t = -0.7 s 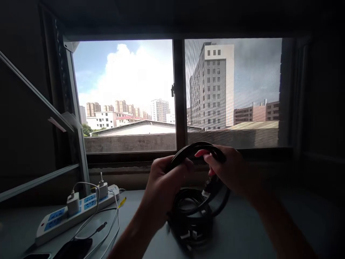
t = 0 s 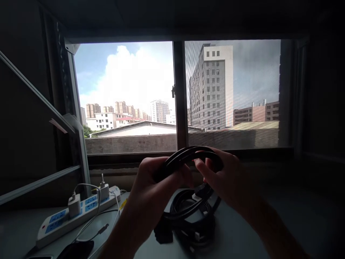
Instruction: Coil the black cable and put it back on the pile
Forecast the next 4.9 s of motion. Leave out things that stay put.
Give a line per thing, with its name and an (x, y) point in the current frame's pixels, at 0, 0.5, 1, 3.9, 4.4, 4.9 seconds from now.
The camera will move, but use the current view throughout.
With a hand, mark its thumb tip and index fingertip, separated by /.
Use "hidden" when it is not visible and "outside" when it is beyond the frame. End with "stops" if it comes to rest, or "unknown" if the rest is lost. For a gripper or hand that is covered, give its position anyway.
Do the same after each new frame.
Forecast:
thick black coiled cable: (189, 186) (185, 189) (186, 186) (210, 188) (212, 190) (206, 189)
left hand: (186, 172)/(191, 183) (191, 178)/(196, 198) (191, 185)/(189, 187) (214, 196)/(218, 200) unknown
right hand: (196, 160)/(195, 159) (196, 164)/(201, 170) (195, 165)/(196, 169) unknown

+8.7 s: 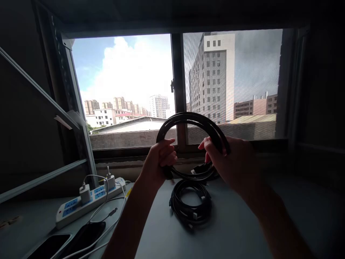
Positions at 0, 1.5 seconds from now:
thick black coiled cable: (192, 147) (190, 195)
left hand: (175, 141)/(159, 155) (176, 186)/(171, 194)
right hand: (205, 142)/(203, 152) (201, 185)/(197, 181)

